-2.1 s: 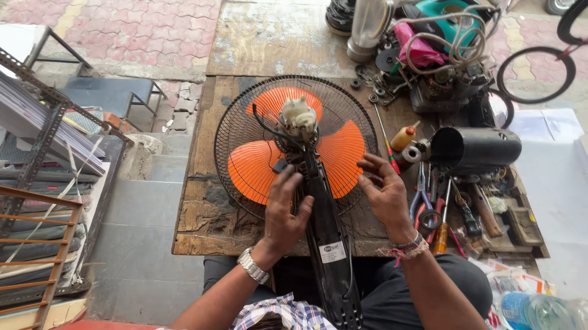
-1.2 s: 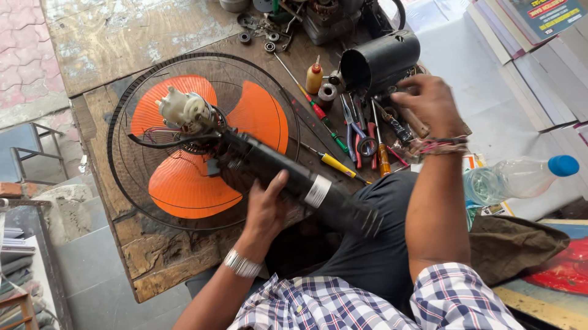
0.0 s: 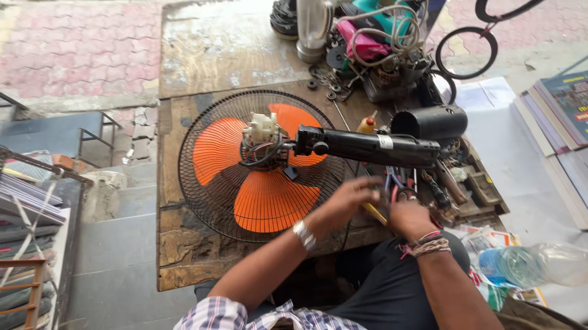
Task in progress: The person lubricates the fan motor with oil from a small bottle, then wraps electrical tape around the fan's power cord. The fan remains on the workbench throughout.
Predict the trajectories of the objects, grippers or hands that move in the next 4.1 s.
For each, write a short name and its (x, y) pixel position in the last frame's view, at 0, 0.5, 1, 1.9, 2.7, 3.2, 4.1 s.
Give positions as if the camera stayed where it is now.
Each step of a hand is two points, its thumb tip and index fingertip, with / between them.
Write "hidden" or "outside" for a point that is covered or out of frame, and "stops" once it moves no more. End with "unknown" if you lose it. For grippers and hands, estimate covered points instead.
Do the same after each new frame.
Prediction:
left hand: (376, 196)/(381, 182) (331, 249)/(337, 235) (321, 242)/(326, 229) (320, 245)/(323, 231) (318, 245)/(321, 231) (324, 245)/(327, 230) (302, 190)/(302, 181)
right hand: (388, 219)/(390, 211) (397, 208)/(398, 204) (395, 212)/(392, 197) (388, 213)/(392, 196) (392, 191)/(394, 176) (392, 177)/(395, 179) (424, 185)/(434, 178)

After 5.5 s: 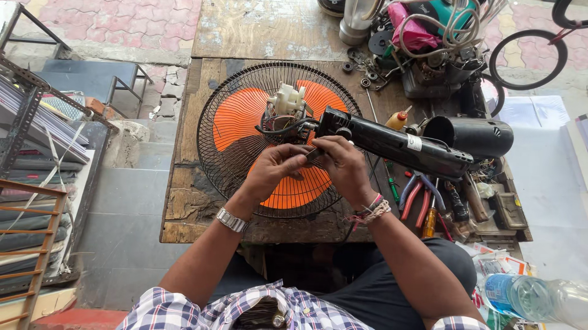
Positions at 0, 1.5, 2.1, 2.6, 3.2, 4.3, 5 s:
left hand: (302, 160)/(309, 153) (318, 169)/(307, 141) (317, 171)/(307, 139) (317, 171)/(307, 141) stops
right hand: (318, 156)/(314, 139) (315, 165)/(314, 149) (316, 163)/(320, 151) (316, 163)/(318, 147) (315, 161)/(315, 142) (319, 160)/(324, 155) (313, 166)/(320, 151)

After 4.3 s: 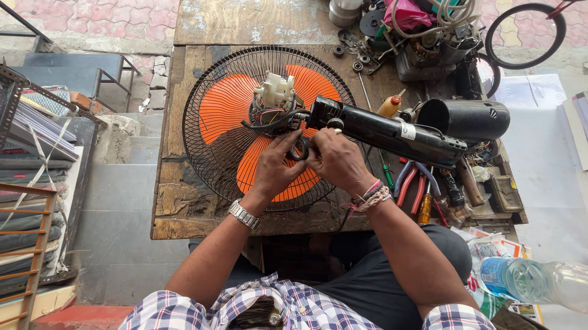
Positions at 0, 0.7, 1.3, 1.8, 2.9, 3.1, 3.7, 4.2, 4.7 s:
right hand: (311, 149)/(316, 144) (305, 155)/(311, 139) (304, 153)/(307, 135) (316, 152)/(315, 144) (312, 153)/(312, 135) (309, 157)/(307, 138) stops

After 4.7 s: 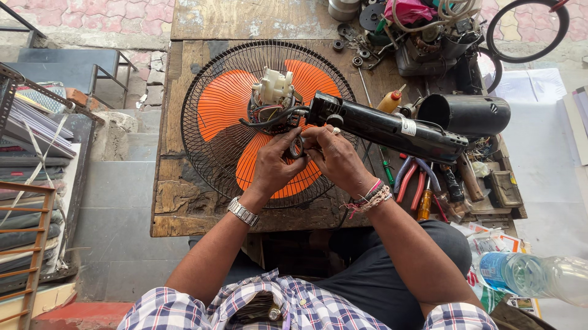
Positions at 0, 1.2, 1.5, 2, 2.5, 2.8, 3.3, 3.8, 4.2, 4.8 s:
left hand: (306, 158)/(300, 129) (308, 165)/(309, 134) (308, 159)/(303, 130) (311, 161)/(303, 130) (310, 162)/(304, 131) (309, 161)/(304, 133) (311, 160)/(300, 129) (309, 159)/(291, 139) (308, 156)/(301, 146) (309, 159)/(304, 147)
right hand: (307, 150)/(304, 133) (310, 153)/(304, 141) (313, 149)/(314, 137) (313, 147)/(318, 130) (314, 148)/(318, 129) (311, 150)/(311, 137) (317, 143)/(316, 132) (310, 146)/(311, 129) (311, 145)/(309, 135) (316, 152)/(313, 138)

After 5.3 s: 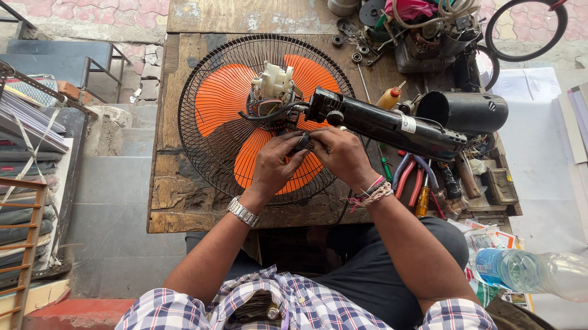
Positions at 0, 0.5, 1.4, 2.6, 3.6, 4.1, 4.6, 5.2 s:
roll of black electrical tape: (300, 143) (301, 143) (303, 144) (292, 148) (240, 143) hidden hidden hidden
left hand: (307, 153)/(303, 137) (308, 153)/(303, 139) (300, 151)/(300, 138) (293, 163)/(293, 160) (256, 145)/(249, 137) (269, 142)/(260, 142) (293, 167)/(290, 156) (269, 160)/(265, 162)
right hand: (314, 143)/(313, 135) (313, 145)/(313, 137) (317, 139)/(321, 137) (308, 148)/(309, 143) (312, 148)/(314, 147) (300, 157)/(300, 136) (293, 174)/(290, 149) (285, 194)/(287, 192)

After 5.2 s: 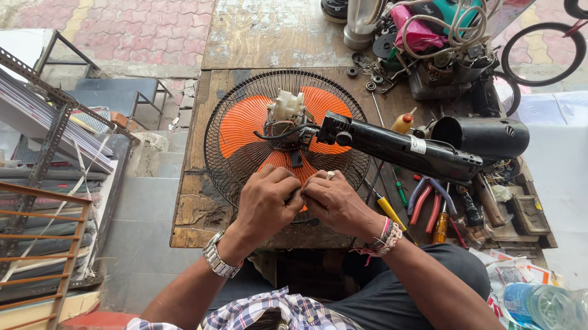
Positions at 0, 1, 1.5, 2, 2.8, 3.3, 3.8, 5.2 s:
roll of black electrical tape: hidden (242, 153) (250, 169) stops
strip of black electrical tape: hidden (330, 139) (339, 156) (337, 156) (321, 155) (319, 149) (317, 145) (323, 143)
left hand: (285, 183)/(282, 184) (258, 139)/(251, 132) (337, 205)/(336, 184) (308, 152)/(309, 144) (307, 139)/(312, 143) (311, 140)/(316, 135) (317, 164)/(311, 142) (315, 144)/(312, 140)
right hand: (300, 215)/(301, 213) (331, 168)/(350, 125) (330, 167)/(361, 124) (332, 165)/(361, 121) (315, 171)/(339, 127) (314, 149)/(336, 115) (322, 147)/(344, 113) (333, 148)/(347, 121)

